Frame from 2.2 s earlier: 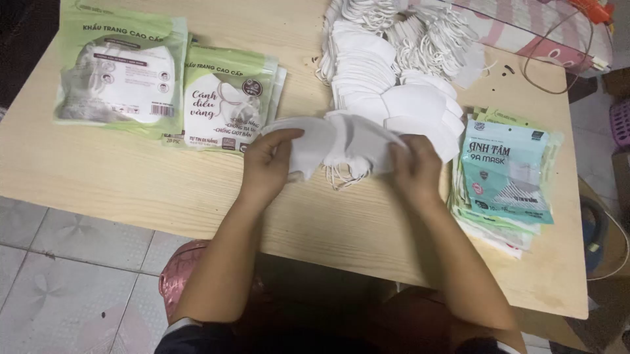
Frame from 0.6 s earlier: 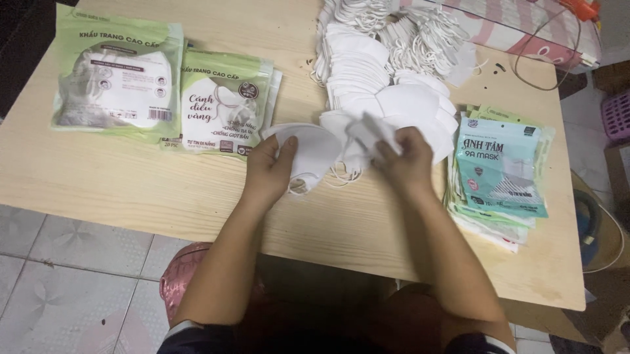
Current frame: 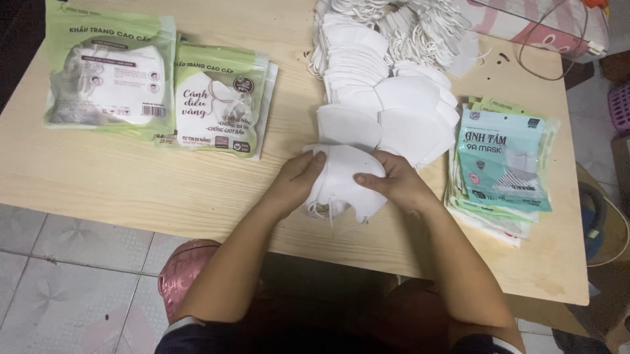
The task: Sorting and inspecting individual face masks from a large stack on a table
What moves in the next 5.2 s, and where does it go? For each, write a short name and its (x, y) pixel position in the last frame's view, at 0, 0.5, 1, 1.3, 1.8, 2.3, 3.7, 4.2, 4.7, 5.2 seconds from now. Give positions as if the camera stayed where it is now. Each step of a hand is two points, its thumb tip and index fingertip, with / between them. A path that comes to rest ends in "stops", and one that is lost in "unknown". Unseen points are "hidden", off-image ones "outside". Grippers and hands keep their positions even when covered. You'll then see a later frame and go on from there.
bunch of white face masks: (333, 179) (334, 181) (334, 175) (335, 175) (335, 177) (336, 177) (337, 176) (292, 139) (287, 136) (332, 179)
white folded face mask: (352, 180) (352, 183) (338, 174) (338, 173) (338, 175) (337, 175) hidden hidden hidden hidden
white folded face mask: (348, 126) (348, 126) (348, 126) (346, 124) (346, 125) (347, 129) (348, 172) (295, 136) (288, 134) hidden
white folded face mask: hidden hidden hidden hidden hidden hidden (347, 124) (344, 132) (362, 127) (351, 182)
left hand: (324, 151)/(337, 157) (327, 154)/(342, 167) (316, 150)/(331, 160) (317, 148)/(331, 157) (318, 151)/(332, 160) (321, 152)/(333, 163) (320, 149)/(334, 160) (260, 123)/(276, 134) (270, 126)/(277, 123) (319, 148)/(332, 152)
right hand: (347, 175)/(353, 167) (344, 180)/(352, 176) (361, 143)/(363, 142) (349, 145)/(368, 118) (361, 147)/(372, 125) (362, 146)/(373, 126) (360, 165)/(362, 164) (357, 145)/(367, 126) (376, 146)/(381, 142) (375, 182)/(369, 191)

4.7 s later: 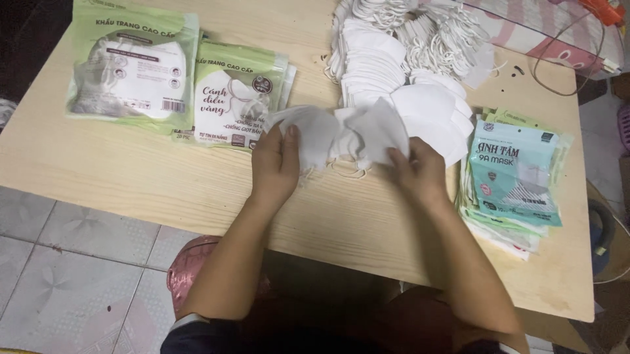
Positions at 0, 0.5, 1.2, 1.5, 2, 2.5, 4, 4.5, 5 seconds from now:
bunch of white face masks: (307, 138) (348, 182) (341, 169) (318, 150) (315, 147) (360, 182) (363, 187) stops
white folded face mask: (379, 133) (367, 186) (345, 168) (321, 148) (318, 146) hidden hidden hidden hidden
white folded face mask: hidden (363, 127) (363, 127) (361, 127) (402, 137) (374, 180) (369, 185) (367, 184) hidden
white folded face mask: hidden hidden hidden hidden hidden (428, 138) (418, 140) (419, 148) (382, 189)
left hand: (292, 127)/(298, 124) (337, 151)/(349, 156) (324, 146)/(330, 149) (287, 127)/(298, 126) (290, 128)/(295, 122) (338, 151)/(346, 152) (344, 160)/(352, 163) (344, 160)/(351, 164) (347, 155)/(358, 165)
right hand: (392, 152)/(397, 148) (390, 188)/(383, 196) (381, 155)/(382, 156) (365, 147)/(382, 116) (431, 135)/(434, 130) (394, 162)/(394, 154) (421, 145)/(427, 131) (443, 145)/(444, 141) (394, 171)/(391, 169)

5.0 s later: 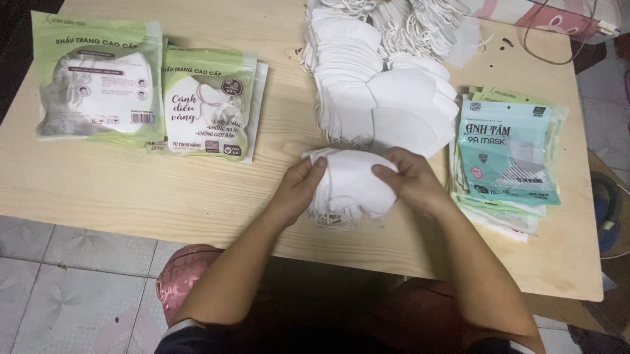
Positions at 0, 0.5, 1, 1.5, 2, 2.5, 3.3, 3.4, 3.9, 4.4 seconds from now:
white folded face mask: (360, 182) (349, 181) (348, 180) (342, 183) hidden hidden hidden hidden hidden hidden
white folded face mask: (406, 130) (406, 130) (395, 136) (394, 142) (341, 182) (342, 181) (341, 181) (342, 181) hidden hidden
white folded face mask: hidden hidden hidden hidden (400, 100) (401, 101) (394, 167) (396, 159) (360, 188) (349, 187)
left hand: (322, 150)/(336, 159) (327, 161)/(337, 161) (325, 164)/(325, 146) (320, 167)/(333, 160) (319, 152)/(330, 152) (317, 155)/(326, 155) (318, 156)/(327, 154) (318, 156)/(327, 156) (322, 155)/(336, 167) (325, 155)/(335, 173)
right hand: (372, 162)/(370, 160) (368, 160)/(369, 158) (412, 142)/(423, 118) (422, 140)/(424, 128) (369, 154)/(368, 148) (411, 144)/(408, 123) (403, 165)/(409, 150) (406, 154)/(407, 138) (370, 176)/(371, 174) (364, 164)/(365, 162)

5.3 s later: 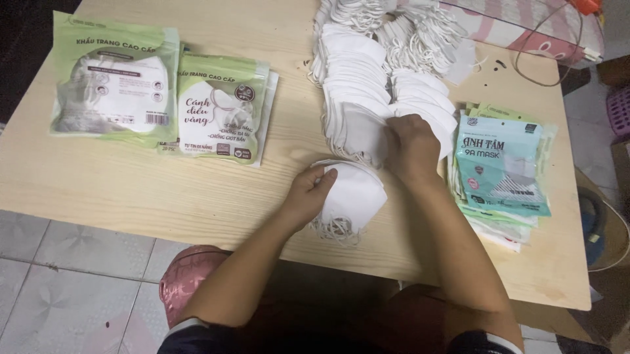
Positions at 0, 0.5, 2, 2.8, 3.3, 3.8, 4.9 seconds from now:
white folded face mask: (366, 131) (417, 137) (377, 192) (364, 196) (364, 198) hidden hidden
white folded face mask: hidden hidden (361, 122) (361, 122) (358, 126) (404, 172) (388, 183)
left hand: (330, 170)/(335, 180) (331, 170)/(337, 179) (331, 165)/(347, 174) (335, 174)/(342, 174) stops
right hand: (389, 131)/(389, 123) (458, 135)/(456, 132) (396, 175)/(395, 171) (378, 139)/(383, 125) (381, 124)/(385, 120) (430, 157)/(437, 144) (421, 169)/(424, 168)

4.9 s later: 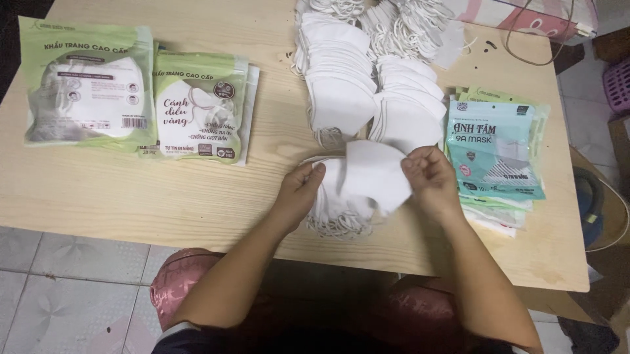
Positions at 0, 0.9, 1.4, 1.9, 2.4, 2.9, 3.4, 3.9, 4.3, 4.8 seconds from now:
bunch of white face masks: (337, 195) (347, 197) (346, 197) (353, 200) (350, 205) (353, 203) (362, 197) (406, 167) (409, 166) (403, 146)
white folded face mask: (375, 175) (353, 191) (350, 191) (357, 195) (355, 200) (358, 198) hidden hidden hidden hidden
few white folded face masks: hidden hidden (338, 103) (338, 103) (338, 103) (335, 107) (420, 157) (415, 161) (415, 160) (404, 168)
left hand: (317, 165)/(326, 171) (326, 176)/(332, 155) (331, 182)/(334, 153) (330, 187)/(343, 168) (332, 188)/(345, 187) (333, 188)/(347, 184) (349, 175)/(361, 167) (395, 141)/(403, 133) (394, 127)/(391, 127) (377, 140)/(385, 133)
right hand: (409, 159)/(412, 157) (376, 174)/(378, 173) (372, 176)/(373, 174) (356, 116)/(367, 93) (355, 113)/(362, 94) (363, 104)/(367, 100) (449, 146)/(457, 143) (439, 156)/(440, 149) (440, 154)/(439, 148) (430, 159)/(431, 153)

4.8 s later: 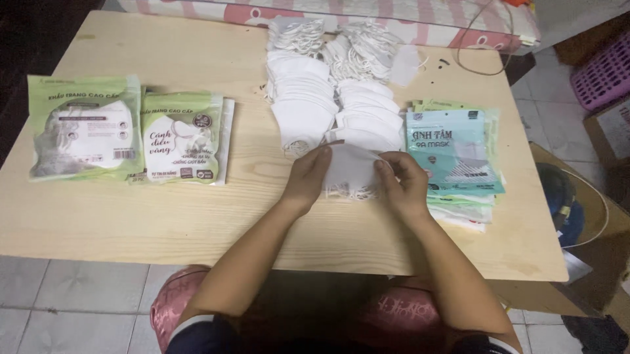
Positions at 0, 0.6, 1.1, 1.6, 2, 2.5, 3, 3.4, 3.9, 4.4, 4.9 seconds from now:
few white folded face masks: (349, 169) (323, 200) (315, 200) (321, 193) (316, 203) (311, 198) (311, 199) (309, 198) (305, 199) (304, 201) (308, 207)
few white folded face masks: hidden (354, 146) (354, 146) (354, 146) (354, 146) (354, 146) (354, 151) (358, 155) (352, 192) (336, 217) (320, 212)
left hand: (328, 149)/(338, 143) (286, 179)/(308, 182) (288, 181)/(307, 183) (281, 177)/(301, 179) (293, 183)/(307, 183) (289, 182)/(301, 180) (292, 183)/(303, 181) (292, 182)/(302, 179) (289, 183)/(300, 181) (295, 188)/(307, 188) (294, 184)/(313, 188)
right hand: (381, 162)/(381, 157) (355, 183)/(355, 179) (346, 185)/(349, 182) (362, 176)/(365, 172) (345, 187)/(347, 185) (350, 163)/(353, 151) (356, 161)/(371, 133) (377, 157)/(383, 150) (369, 179)/(376, 160) (349, 195)/(352, 185) (339, 195)/(340, 188)

